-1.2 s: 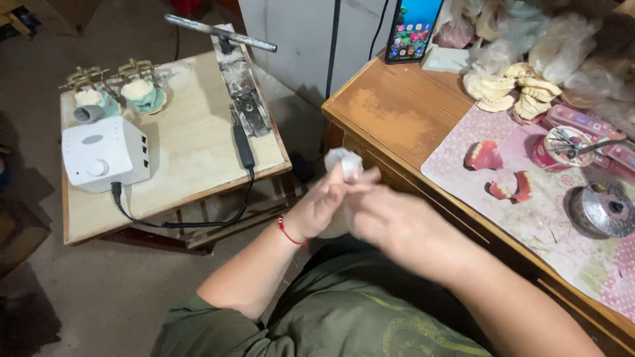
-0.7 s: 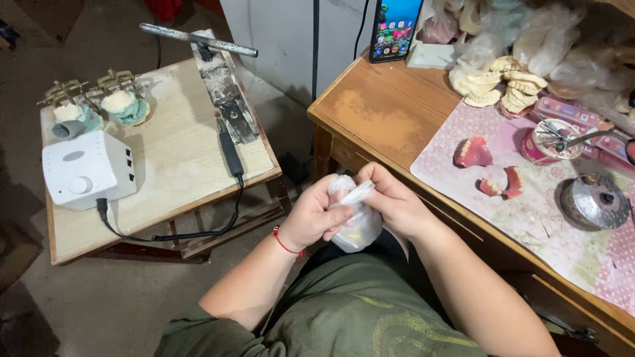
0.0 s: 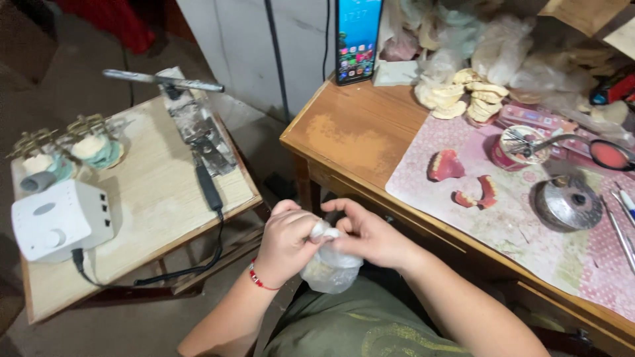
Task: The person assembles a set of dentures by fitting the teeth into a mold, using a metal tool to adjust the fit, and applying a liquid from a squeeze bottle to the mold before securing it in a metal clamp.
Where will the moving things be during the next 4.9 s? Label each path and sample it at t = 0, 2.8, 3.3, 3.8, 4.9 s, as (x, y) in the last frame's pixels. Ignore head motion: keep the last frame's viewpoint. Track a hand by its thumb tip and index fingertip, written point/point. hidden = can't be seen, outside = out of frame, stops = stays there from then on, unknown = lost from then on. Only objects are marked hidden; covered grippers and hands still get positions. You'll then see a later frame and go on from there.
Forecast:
left hand: (332, 232)/(313, 241) (431, 185)/(433, 175) (431, 139)/(418, 98) (373, 111)/(332, 81) (131, 168)/(85, 160)

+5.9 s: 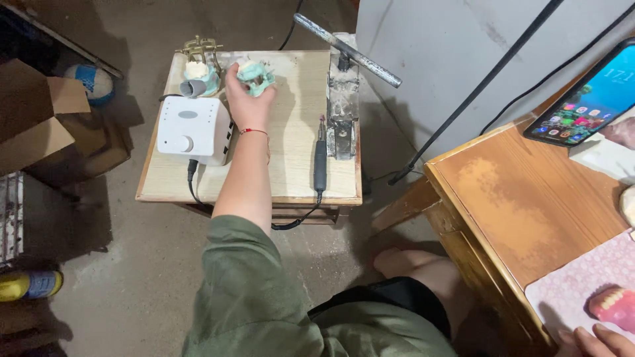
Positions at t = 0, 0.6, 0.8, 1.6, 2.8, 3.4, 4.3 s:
brass articulator with green upper cast: (255, 75) (456, 198) (562, 265) (586, 261) (612, 274) (621, 265) (622, 219)
green and cream lower dental cast: hidden (439, 220) (529, 280) (566, 294) (599, 295) (593, 285) (589, 289)
left hand: (271, 88)/(237, 64) (436, 239)/(430, 149) (522, 300)/(542, 200) (589, 335)/(593, 242) outside outside outside
right hand: (568, 319)/(580, 331) (571, 342)/(579, 337) (590, 356)/(600, 347) (580, 329)/(620, 286) (563, 296)/outside (556, 291)/(628, 279) (568, 313)/outside

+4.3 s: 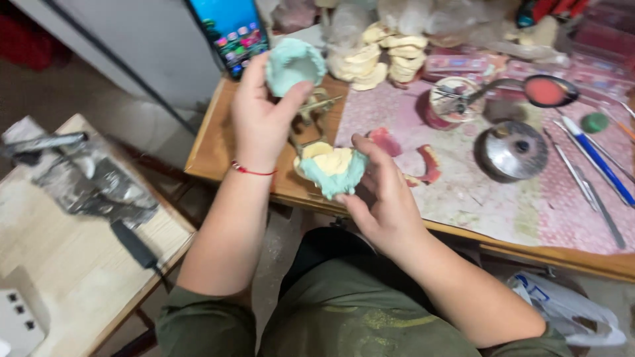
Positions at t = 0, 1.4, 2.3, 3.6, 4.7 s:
brass articulator with green upper cast: (306, 104) (294, 121) stops
green and cream lower dental cast: (334, 170) (462, 200) (483, 199) (484, 201) (534, 219)
pink U-shaped lower denture: (425, 168) (425, 168) (491, 208) (486, 211) hidden
left hand: (310, 84)/(289, 54) (382, 159)/(368, 136) (466, 211)/(474, 204) (469, 215)/(469, 208) (506, 228)/(518, 195)
right hand: (339, 198)/(360, 145) (464, 234)/(509, 185) (482, 233)/(524, 188) (506, 226)/(514, 184) (536, 242)/(577, 221)

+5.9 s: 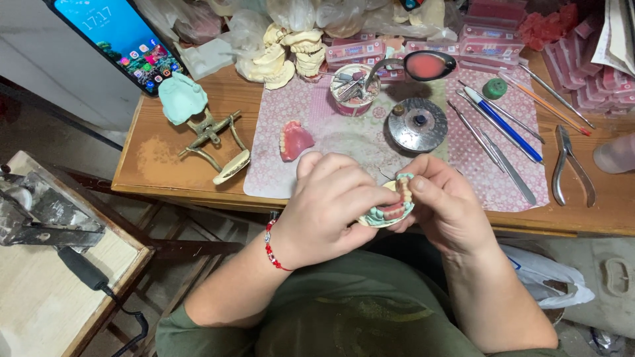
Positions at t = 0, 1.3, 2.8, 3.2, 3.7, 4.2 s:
green and cream lower dental cast: (387, 205) (296, 191) (368, 161) stops
pink U-shaped lower denture: (396, 203) (297, 184) (370, 156) stops
slim metal wax carving tool: (475, 136) (475, 136) (449, 120) (512, 94) (480, 128) (482, 129)
round metal alcohol burner: (417, 125) (417, 125) (415, 102) stops
left hand: (380, 212)/(392, 198) (302, 193)/(296, 185) (360, 168)/(361, 158) (359, 168)/(359, 160) (363, 167)/(362, 159) (366, 166)/(365, 160)
right hand: (412, 182)/(403, 184) (466, 169)/(468, 166) (428, 128)/(457, 118) (456, 147)/(471, 97) (483, 142)/(484, 135) (486, 133)/(490, 118)

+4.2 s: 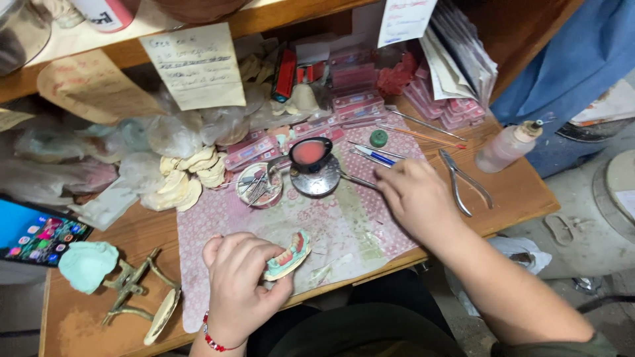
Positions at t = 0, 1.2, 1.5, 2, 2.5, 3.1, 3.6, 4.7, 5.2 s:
small piece of pink wax: hidden (366, 83) (315, 151) (310, 153) (310, 153) (310, 153) hidden hidden hidden
right hand: (380, 182)/(378, 169) (373, 86)/(374, 92) (317, 147)/(320, 140) (406, 74)/(395, 68) (394, 89)/(395, 88) (344, 118)/(336, 120) (331, 140)/(330, 136) (399, 96)/(396, 95) (394, 90)/(392, 85)

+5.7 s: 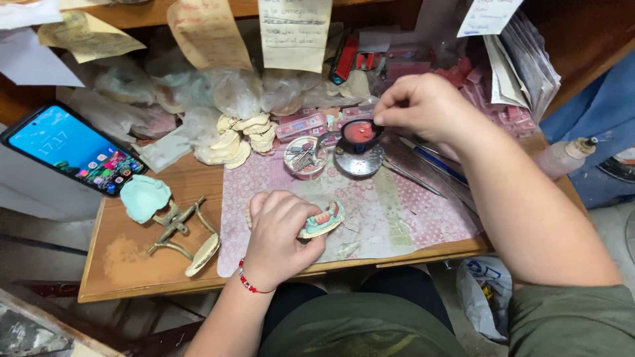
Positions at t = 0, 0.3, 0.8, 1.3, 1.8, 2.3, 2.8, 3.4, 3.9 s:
green and cream lower dental cast: (322, 221) (322, 221) (321, 221) (316, 214) (267, 201) (277, 205) (286, 211) (297, 213) (318, 216)
pink U-shaped lower denture: (322, 216) (323, 215) (322, 215) (315, 208) (259, 196) (272, 198) (281, 206) (293, 207) (319, 210)
slim metal wax carving tool: (414, 178) (414, 178) (414, 178) (407, 175) (373, 232) (349, 229) (481, 264) (495, 209) (421, 152)
left hand: (317, 230)/(317, 220) (316, 230)/(317, 219) (316, 230)/(317, 219) (311, 222)/(308, 213) (275, 214)/(253, 204) (290, 217)/(264, 206) (293, 222)/(273, 211) (306, 219)/(290, 212) (320, 222)/(319, 208)
right hand: (380, 120)/(381, 114) (384, 115)/(384, 109) (387, 128)/(381, 125) (414, 184)/(421, 179) (371, 238)/(372, 228) (318, 255)/(341, 209) (438, 269)/(490, 237) (480, 197)/(469, 187) (410, 141)/(392, 140)

